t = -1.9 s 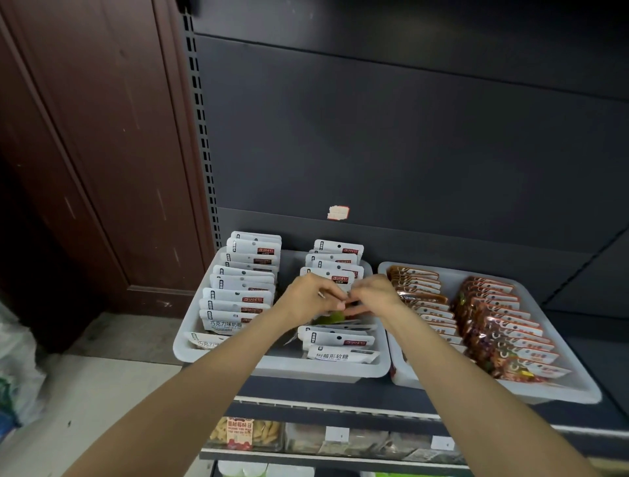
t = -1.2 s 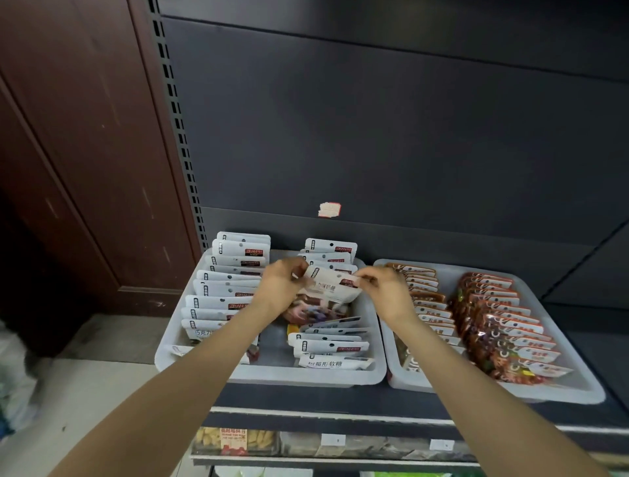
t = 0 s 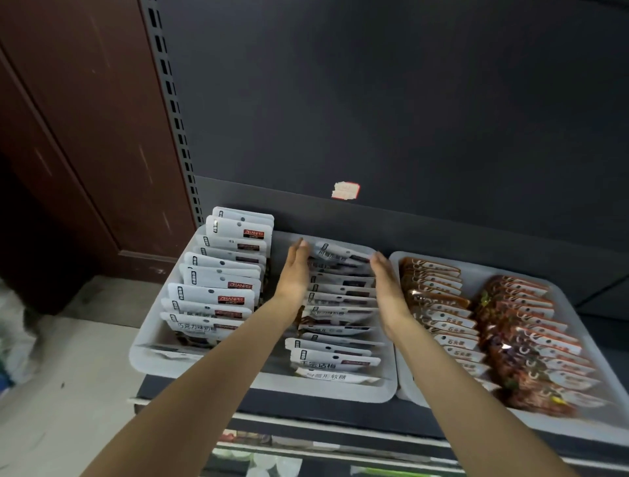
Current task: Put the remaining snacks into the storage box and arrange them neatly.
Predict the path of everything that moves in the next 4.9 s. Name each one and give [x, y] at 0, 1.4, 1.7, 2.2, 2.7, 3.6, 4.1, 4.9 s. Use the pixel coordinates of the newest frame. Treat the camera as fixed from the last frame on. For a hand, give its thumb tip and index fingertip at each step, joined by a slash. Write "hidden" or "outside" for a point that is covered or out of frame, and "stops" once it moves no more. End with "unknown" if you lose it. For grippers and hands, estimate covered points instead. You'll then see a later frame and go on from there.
row of white snack pouches: [337, 313] [337, 302] [335, 303] [338, 305] [337, 301] stops
left hand: [304, 241]/[308, 244] [321, 227]/[318, 230] [311, 227]/[301, 226] [305, 295]/[322, 295] [322, 287]/[310, 258] [320, 295]/[309, 263] [326, 302]/[321, 268] [310, 237]/[298, 225]
right hand: [372, 256]/[370, 251] [368, 235]/[364, 239] [383, 238]/[382, 237] [381, 303]/[359, 306] [368, 290]/[374, 274] [367, 295]/[373, 269] [355, 277]/[362, 257] [373, 257]/[381, 246]

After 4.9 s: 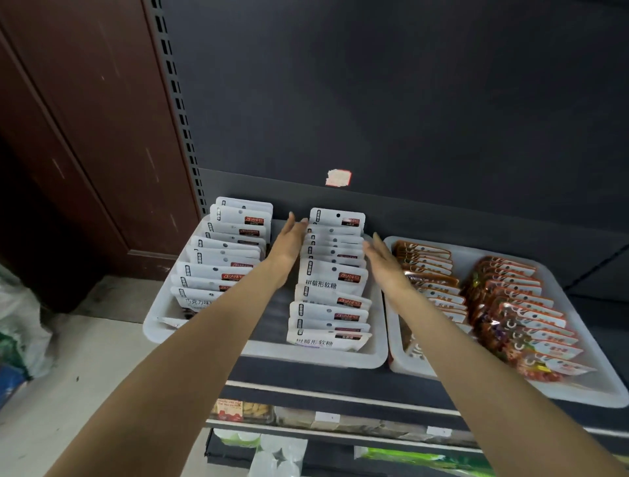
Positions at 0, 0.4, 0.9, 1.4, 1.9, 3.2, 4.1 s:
left hand: [306, 220]/[295, 211] [310, 216]/[307, 222] [312, 212]/[307, 213] [303, 218]/[302, 221] [311, 207]/[327, 222] [303, 220]/[321, 235] [310, 243]/[308, 238]
right hand: [364, 237]/[373, 229] [356, 229]/[364, 221] [349, 233]/[361, 221] [355, 235]/[358, 227] [365, 233]/[363, 225] [359, 231]/[359, 228] [353, 251]/[351, 251]

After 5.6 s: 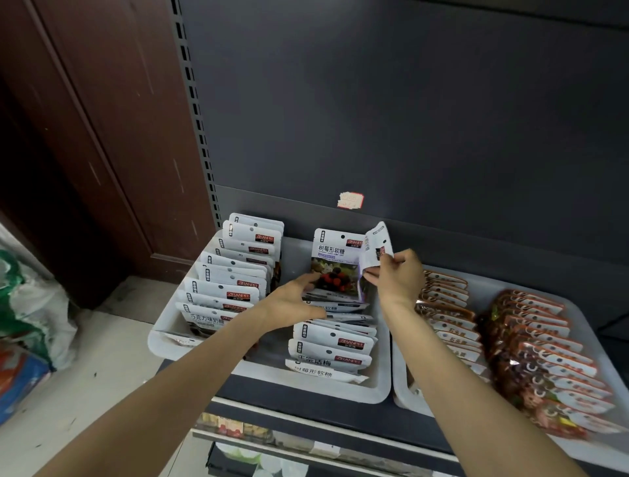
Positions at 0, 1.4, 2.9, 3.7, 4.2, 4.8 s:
white fruit gummy pouch: [374, 252] [356, 273] [332, 275] [344, 265] [343, 247] [347, 260]
left hand: [326, 313]/[319, 273] [349, 299]/[344, 278] [323, 282]/[315, 270] [304, 233]/[324, 248] [314, 237]/[339, 251] [332, 259]/[320, 234]
right hand: [385, 255]/[387, 261] [361, 249]/[358, 245] [359, 276]/[357, 288] [380, 253]/[358, 267] [370, 243]/[363, 251] [364, 272]/[375, 250]

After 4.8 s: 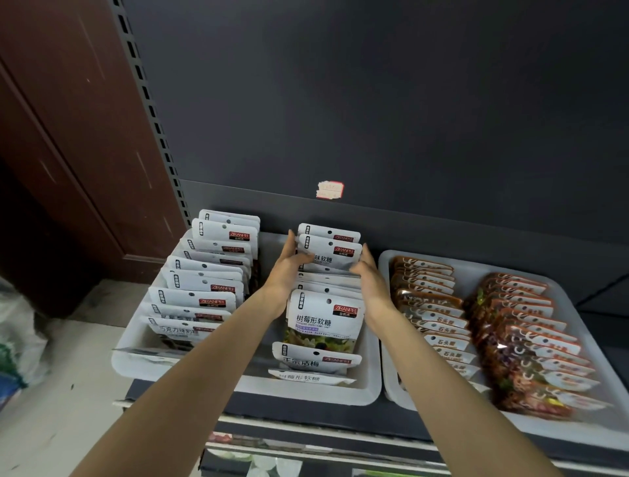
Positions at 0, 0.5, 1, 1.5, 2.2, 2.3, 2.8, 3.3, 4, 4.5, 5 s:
left hand: [314, 254]/[299, 228] [311, 268]/[294, 233] [302, 239]/[289, 229] [295, 236]/[287, 231] [302, 268]/[313, 275] [300, 267]/[319, 278] [286, 288]/[311, 300] [274, 287]/[294, 299] [289, 251]/[316, 269] [295, 217]/[320, 228] [297, 228]/[313, 231]
right hand: [348, 266]/[359, 241] [348, 284]/[358, 242] [339, 254]/[348, 233] [354, 245]/[371, 232] [343, 279]/[359, 263] [345, 275]/[352, 263] [364, 295]/[365, 281] [361, 313]/[355, 301] [351, 264]/[357, 256] [355, 232]/[350, 239] [350, 245]/[356, 234]

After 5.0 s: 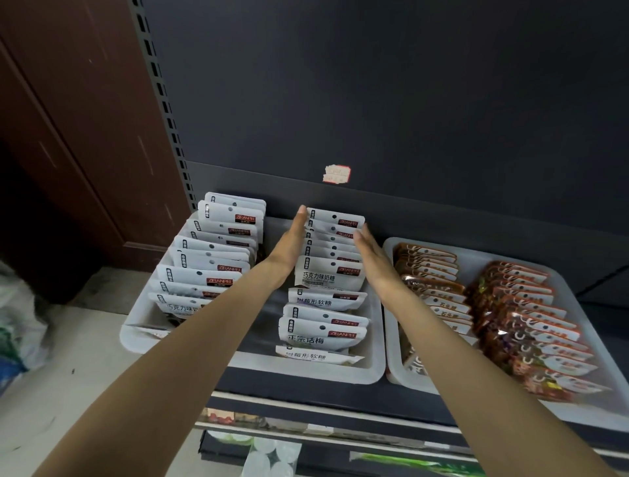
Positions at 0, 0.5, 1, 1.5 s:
left hand: [305, 211]/[319, 216] [313, 208]/[307, 207] [283, 241]/[283, 220] [216, 322]/[221, 280]
right hand: [356, 229]/[362, 219] [346, 232]/[361, 216] [331, 259]/[330, 240] [297, 347]/[310, 307]

